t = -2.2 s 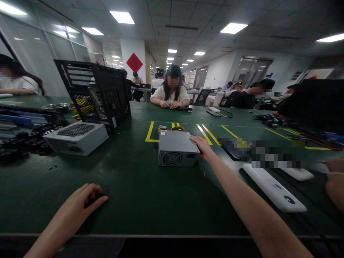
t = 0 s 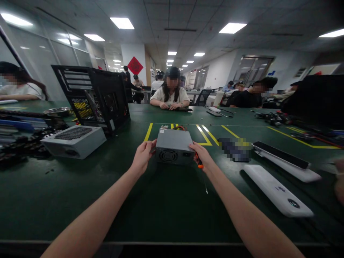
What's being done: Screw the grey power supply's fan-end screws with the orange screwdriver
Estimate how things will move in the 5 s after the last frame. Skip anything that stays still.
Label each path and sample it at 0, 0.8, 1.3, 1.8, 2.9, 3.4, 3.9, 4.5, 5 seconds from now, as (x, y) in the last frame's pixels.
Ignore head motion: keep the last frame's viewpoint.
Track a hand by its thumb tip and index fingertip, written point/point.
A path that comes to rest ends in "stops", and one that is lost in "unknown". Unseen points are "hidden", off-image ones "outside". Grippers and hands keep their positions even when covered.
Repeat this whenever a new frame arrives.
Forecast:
grey power supply with coloured wires: (175, 145) (180, 152) (172, 147) stops
orange and black screwdriver: (200, 166) (215, 166) (196, 159) (197, 160) hidden (183, 178) (183, 194) (198, 183) (198, 180)
left hand: (154, 141)/(155, 146) (165, 161)/(166, 166) (150, 145)/(152, 146) (172, 165)/(176, 166) (175, 172)/(178, 171) (168, 162)/(169, 160) (174, 163)/(173, 161) (175, 167)/(176, 164) (175, 167)/(176, 164)
right hand: (189, 145)/(187, 142) (197, 146)/(202, 152) (192, 138)/(195, 140) (206, 142)/(207, 140) unknown

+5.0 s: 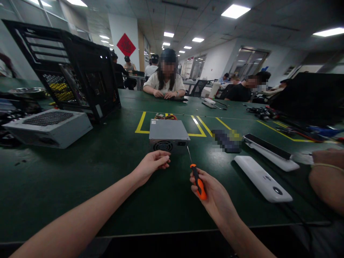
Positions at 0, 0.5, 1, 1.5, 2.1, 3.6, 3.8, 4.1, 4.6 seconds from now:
orange and black screwdriver: (195, 171) (196, 171) (196, 171) (201, 167) (192, 162) (200, 162) (197, 161) (195, 161) (192, 163)
left hand: (170, 158)/(171, 155) (169, 158)/(171, 155) (169, 158)/(171, 155) (169, 158)/(171, 155) (171, 160)/(172, 157) (168, 149)/(175, 138) stops
right hand: (196, 174)/(194, 169) (198, 174)/(194, 168) (199, 172)/(196, 168) (204, 172)/(203, 167) (202, 160)/(202, 157) (207, 178)/(201, 172) (203, 178)/(197, 172) (200, 179)/(195, 171) (193, 181)/(192, 174)

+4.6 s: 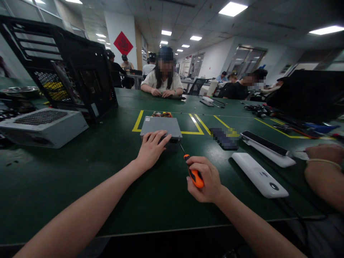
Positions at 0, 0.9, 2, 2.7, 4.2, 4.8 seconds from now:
orange and black screwdriver: (188, 161) (191, 154) stops
left hand: (164, 146)/(172, 136) (166, 150)/(174, 145) (165, 149)/(175, 143) (166, 151)/(175, 146) (165, 150)/(179, 143) (167, 151)/(179, 143)
right hand: (190, 179)/(188, 171) (195, 168)/(195, 165) (192, 167)/(191, 165) (194, 165)/(192, 163) stops

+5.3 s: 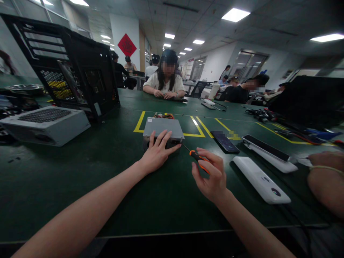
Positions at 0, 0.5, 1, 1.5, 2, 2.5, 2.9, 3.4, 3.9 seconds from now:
orange and black screwdriver: (194, 156) (194, 156) (194, 157) (183, 160) (182, 158) (185, 157) (184, 151) (183, 155) (185, 155)
right hand: (196, 166)/(196, 162) (196, 167)/(194, 165) (197, 168)/(197, 164) (187, 174)/(184, 174) (186, 173)/(182, 172) (188, 170)/(186, 167) (187, 160)/(187, 156) (186, 167)/(185, 163) (187, 166)/(188, 161)

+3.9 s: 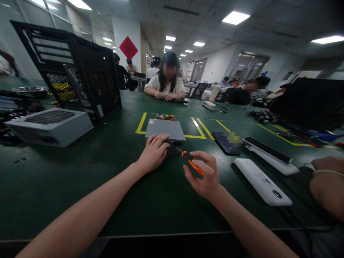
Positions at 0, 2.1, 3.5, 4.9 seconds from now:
left hand: (166, 149)/(170, 148) (167, 153)/(174, 141) stops
right hand: (189, 167)/(190, 162) (183, 134)/(182, 138) (193, 148)/(190, 156) (209, 147)/(201, 161)

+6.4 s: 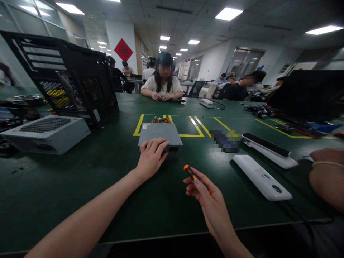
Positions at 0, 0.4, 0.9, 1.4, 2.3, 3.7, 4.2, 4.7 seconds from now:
orange and black screwdriver: (189, 171) (207, 180) (207, 190) (211, 195) (213, 199) (198, 202) (196, 198) (194, 196)
left hand: (166, 152)/(169, 143) (173, 166)/(176, 162) (183, 164)/(176, 163) (179, 163)/(178, 162) (173, 168)/(174, 165) (181, 160)/(181, 163) stops
right hand: (195, 178)/(190, 170) (215, 192)/(208, 180) (216, 204)/(209, 189) (218, 211)/(213, 194) (222, 216)/(218, 203) (205, 215)/(201, 203) (200, 214)/(198, 200) (199, 210)/(197, 196)

